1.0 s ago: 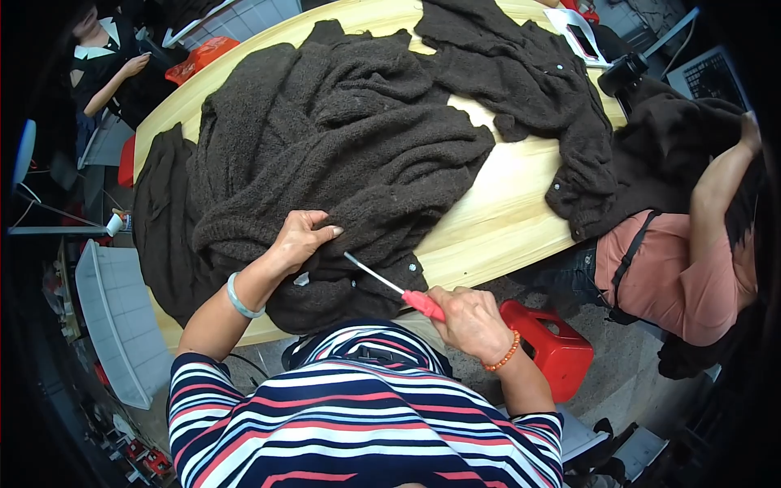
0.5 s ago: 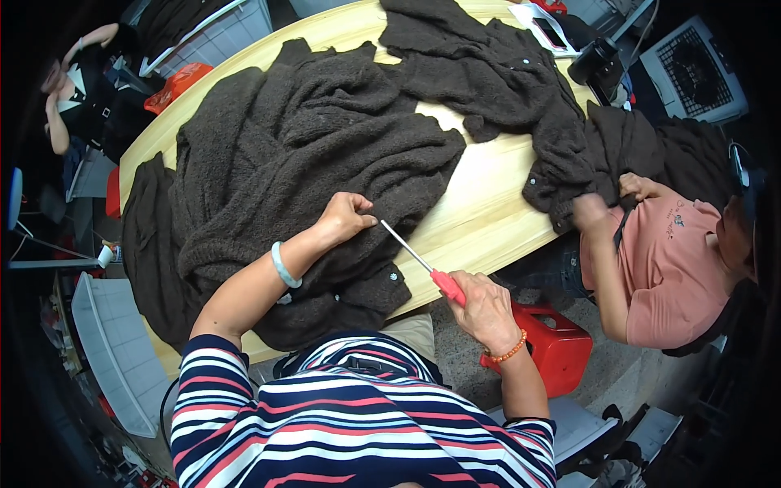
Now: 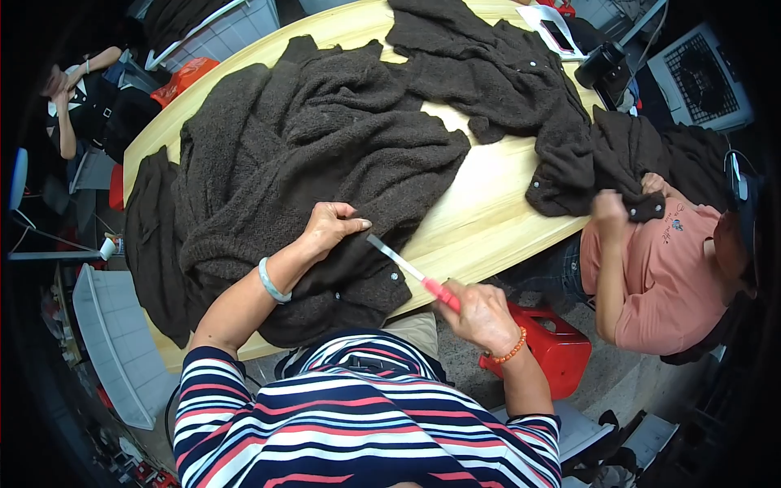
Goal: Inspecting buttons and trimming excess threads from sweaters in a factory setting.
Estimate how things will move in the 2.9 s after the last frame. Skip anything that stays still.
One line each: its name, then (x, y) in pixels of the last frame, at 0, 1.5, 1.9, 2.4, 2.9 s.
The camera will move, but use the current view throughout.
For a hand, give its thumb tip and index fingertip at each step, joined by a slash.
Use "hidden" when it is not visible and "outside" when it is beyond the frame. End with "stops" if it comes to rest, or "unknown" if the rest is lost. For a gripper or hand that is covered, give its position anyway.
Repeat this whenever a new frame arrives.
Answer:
pink-handled metal trimming tool: (421, 277) (434, 285) (423, 299) (392, 311) (368, 315)
dark brown knit sweater: (336, 189) (321, 201) (317, 205) (316, 218) (305, 221)
left hand: (368, 223)/(364, 226) (380, 235)/(373, 230) (361, 241)/(355, 238) (319, 267)/(320, 262) (305, 247)/(312, 244)
right hand: (442, 302)/(448, 295) (453, 309)/(458, 303) (444, 319)/(451, 311) (417, 333)/(421, 323) (398, 339)/(401, 327)

